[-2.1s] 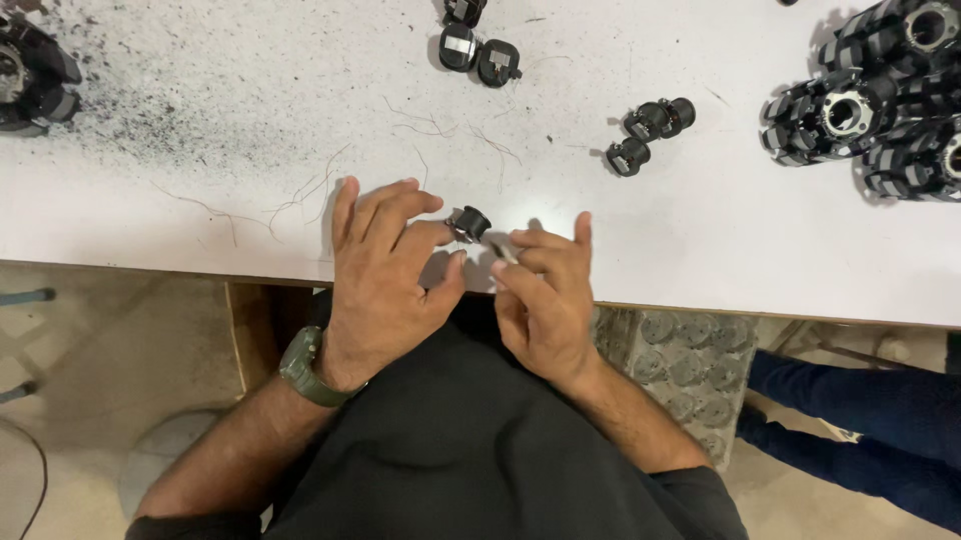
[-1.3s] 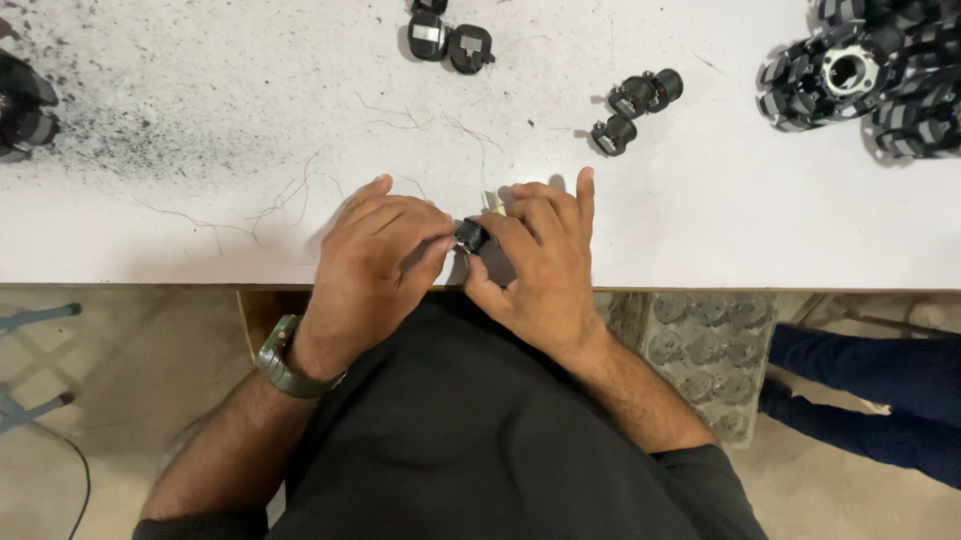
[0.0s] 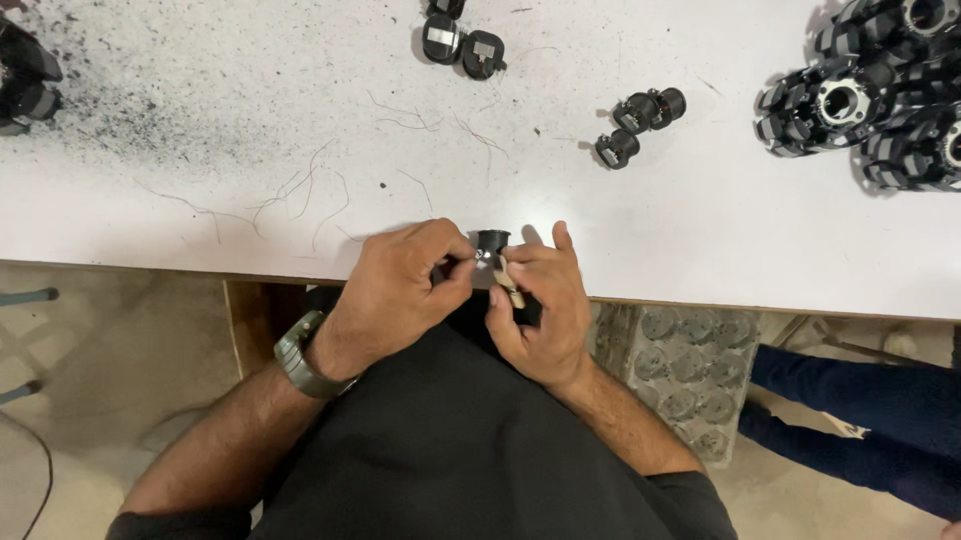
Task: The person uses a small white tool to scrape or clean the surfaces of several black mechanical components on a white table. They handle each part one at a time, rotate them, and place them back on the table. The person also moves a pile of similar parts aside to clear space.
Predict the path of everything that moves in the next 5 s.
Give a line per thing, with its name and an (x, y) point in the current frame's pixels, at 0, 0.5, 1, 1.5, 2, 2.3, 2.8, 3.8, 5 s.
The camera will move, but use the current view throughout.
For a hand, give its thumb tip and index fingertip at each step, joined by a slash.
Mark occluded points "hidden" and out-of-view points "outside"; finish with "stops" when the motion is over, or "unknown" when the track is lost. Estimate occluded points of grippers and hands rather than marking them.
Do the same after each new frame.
small white-handled blade: (509, 280) (503, 285) (605, 209) (578, 199) (518, 225) (523, 216) (485, 273) (509, 275) (513, 282)
small black coil: (490, 246) (491, 243) (591, 173) (583, 166) stops
small black coil: (482, 54) (482, 54) (474, 51) (493, 188) (480, 244) (482, 235) (476, 236) (484, 234) (487, 238)
left hand: (470, 266)/(461, 258) (463, 261)/(457, 259) (440, 105)/(500, 50) (522, 213)/(507, 159) (469, 258)/(492, 234) (455, 257)/(454, 248) (448, 255)/(450, 236) (466, 257)/(459, 245) (479, 260)/(488, 255)
right hand: (498, 286)/(510, 272) (494, 279)/(496, 272) (598, 216)/(599, 193) (538, 257)/(558, 215) (484, 275)/(506, 243) (477, 257)/(512, 232) (482, 276)/(497, 261) (501, 275)/(512, 267) (501, 278)/(512, 270)

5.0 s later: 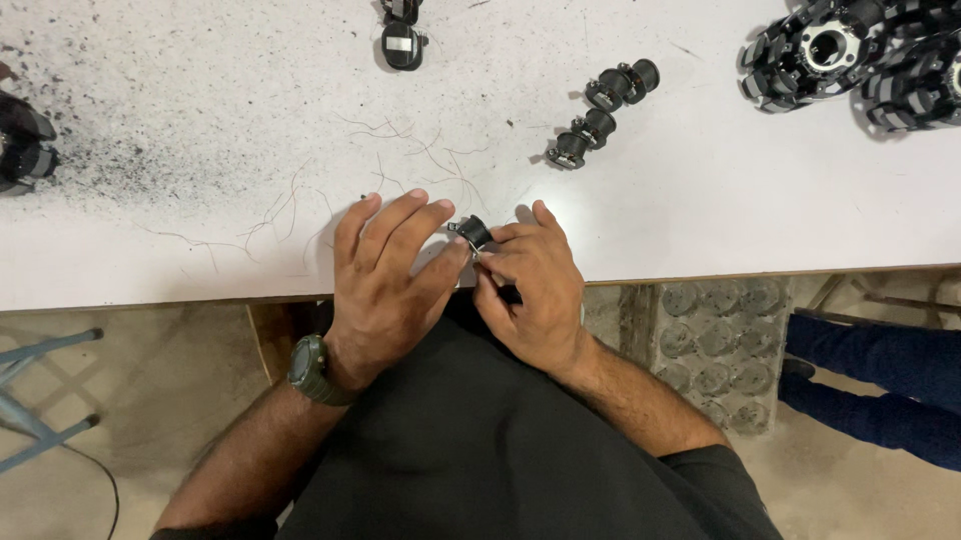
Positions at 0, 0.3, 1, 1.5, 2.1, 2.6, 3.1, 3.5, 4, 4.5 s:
small white-handled blade: (491, 272) (491, 262) (459, 262) (482, 210) (493, 218) (495, 236) (461, 275) (499, 241) (557, 210) (472, 231)
small black coil: (471, 233) (473, 229) (465, 230) (468, 232) (472, 244) (475, 240) (476, 238) (515, 213) (550, 165) (550, 165)
small black coil: (401, 46) (401, 46) (401, 46) (401, 46) (401, 46) (401, 46) (401, 46) (401, 46) (424, 155) (457, 263)
left hand: (454, 254)/(460, 248) (450, 247)/(447, 240) (425, 253)/(422, 246) (445, 241)/(442, 229) (461, 256)/(459, 244) (442, 262)/(429, 257) (422, 261)/(409, 258) (432, 229)/(424, 220) (408, 180)/(418, 150) (408, 284)/(441, 232)
right hand: (481, 269)/(486, 260) (481, 258)/(487, 253) (461, 267)/(456, 266) (461, 259)/(470, 224) (475, 271)/(484, 240) (481, 273)/(480, 252) (458, 277)/(455, 270) (497, 248)/(492, 240) (561, 238)/(541, 225) (441, 291)/(458, 253)

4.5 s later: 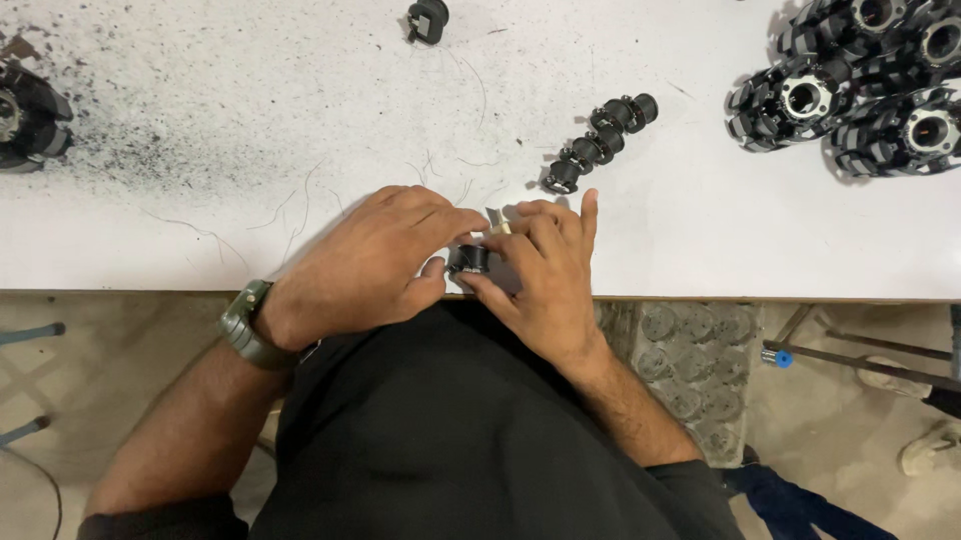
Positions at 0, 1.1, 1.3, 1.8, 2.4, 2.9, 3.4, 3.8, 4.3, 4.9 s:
small white-handled blade: (500, 222) (498, 228) (497, 227) (504, 252) (499, 227) (489, 281) (479, 284) (481, 282) (469, 271) (495, 235)
small black coil: (468, 260) (470, 253) (470, 250) (468, 244) (468, 247) (463, 246) (460, 244) (463, 243) (456, 239) (453, 238)
left hand: (442, 266)/(479, 218) (449, 282)/(443, 268) (444, 280)/(440, 271) (460, 269)/(448, 254) (456, 269)/(450, 260) (445, 268)/(439, 255) (441, 266)/(440, 263) (450, 259)/(449, 253) (438, 258)/(438, 251) (434, 259)/(415, 232)
right hand: (466, 278)/(486, 242) (462, 269)/(494, 249) (453, 263)/(489, 242) (508, 275)/(498, 259) (466, 268)/(486, 239) (478, 283)/(485, 268) (468, 275)/(470, 267) (468, 275)/(472, 269) (464, 276)/(465, 275) (480, 266)/(477, 246)

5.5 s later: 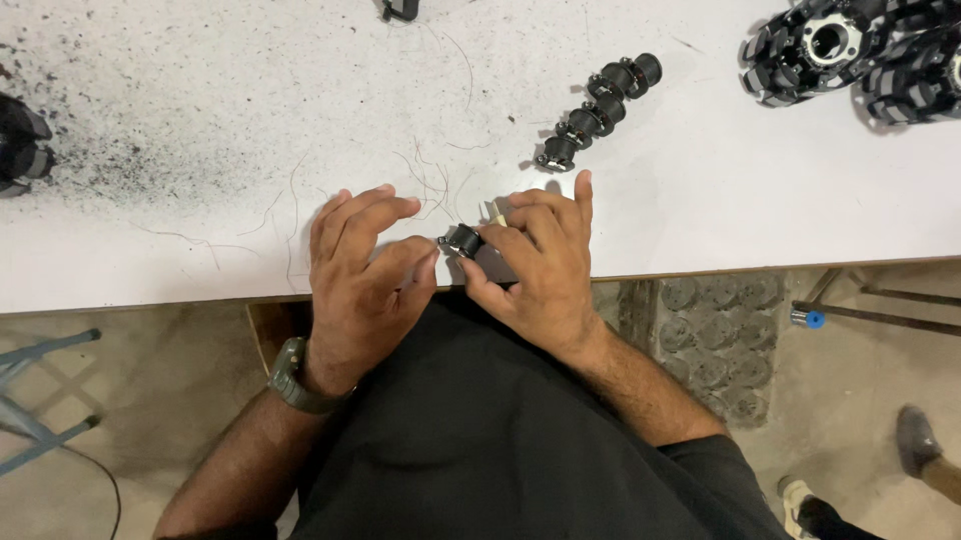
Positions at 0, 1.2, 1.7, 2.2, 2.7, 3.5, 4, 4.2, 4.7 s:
small white-handled blade: (494, 214) (480, 278) (475, 283) (531, 213) (568, 179) (512, 231) (525, 257) (495, 286) (488, 280)
small black coil: (461, 241) (470, 243) (474, 247) (534, 178) (554, 154) stops
small black coil: (399, 8) (399, 8) (399, 8) (399, 8) (470, 145) (485, 253) (480, 248) stops
left hand: (430, 253)/(427, 250) (442, 264)/(427, 264) (437, 266)/(422, 266) (404, 154)/(389, 120) (461, 152)/(488, 115) (462, 279)/(466, 260) (465, 274)/(459, 268) (457, 275)/(455, 265) (456, 271)/(457, 268)
right hand: (468, 265)/(481, 231) (474, 283)/(472, 268) (468, 279)/(469, 275) (527, 217)/(523, 207) (560, 220)/(551, 197) (483, 278)/(504, 250) (499, 284)/(505, 272) (490, 288)/(496, 277) (483, 282)/(487, 277)

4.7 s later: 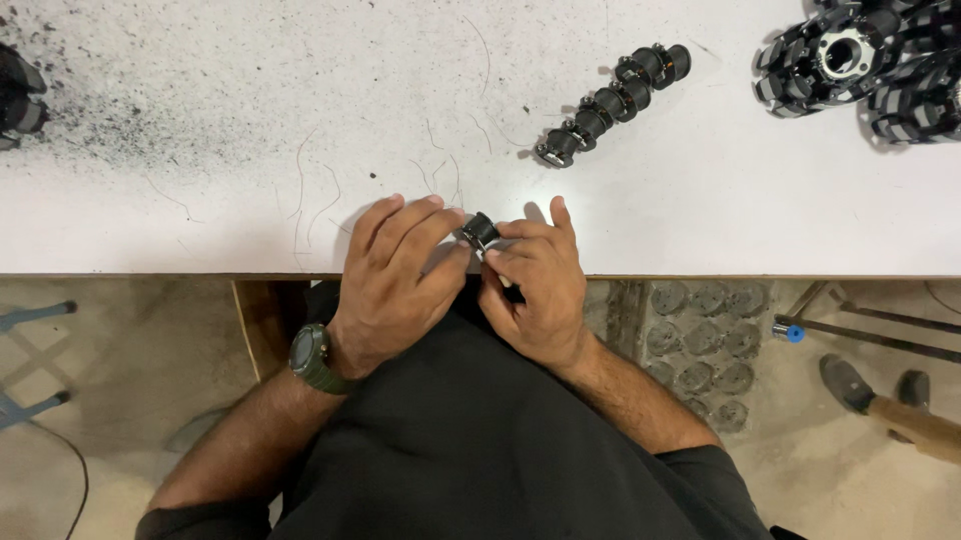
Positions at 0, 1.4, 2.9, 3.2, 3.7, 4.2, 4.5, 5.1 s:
small white-handled blade: (493, 264) (516, 219) (503, 268) (492, 268) (670, 202) (679, 168) (639, 155) (551, 180)
small black coil: (479, 231) (468, 228) (485, 233) (477, 234) (553, 166) hidden hidden hidden
black stator with metal hub: (7, 94) (7, 94) (7, 94) (7, 94) (7, 94) (7, 94) (7, 94) (319, 126)
left hand: (462, 253)/(463, 250) (446, 243)/(439, 204) (465, 250)/(451, 246) (455, 252)/(444, 250) (586, 251)/(615, 130) outside (456, 278)/(473, 202) (343, 172)/(289, 52)
right hand: (487, 266)/(493, 261) (495, 250)/(497, 232) (493, 270)/(501, 259) (484, 265)/(486, 258) (659, 211)/(696, 198) (671, 187)/(704, 165) (638, 169)/(636, 173) (545, 192)/(554, 187)

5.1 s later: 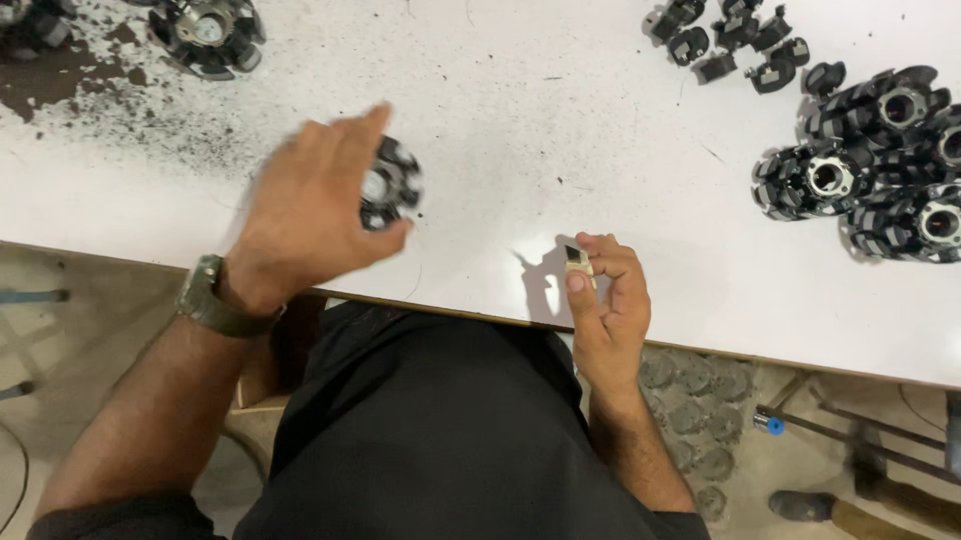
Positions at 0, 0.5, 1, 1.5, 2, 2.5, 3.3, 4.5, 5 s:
small white-handled blade: (578, 262) (571, 279) (563, 272) (560, 297) (552, 292) (560, 287) (550, 290) (554, 284) (545, 280)
black stator with metal hub: (372, 185) (543, 261) (526, 268) (534, 266) (529, 261) (535, 260) (519, 264) (542, 267) (530, 266)
left hand: (390, 227)/(368, 123) (517, 328)/(564, 290) (513, 281)/(510, 262) (528, 278)/(525, 261) (521, 273)/(525, 259) (530, 271)/(527, 266) (516, 269)/(516, 250) (522, 258)/(524, 243) (507, 263)/(503, 254)
right hand: (573, 272)/(580, 269) (565, 286)/(586, 272) (555, 276)/(571, 264) (552, 297)/(566, 290) (544, 291)/(556, 282) (548, 286)/(563, 274) (543, 289)/(556, 277) (542, 282)/(556, 279) (535, 281)/(549, 278)

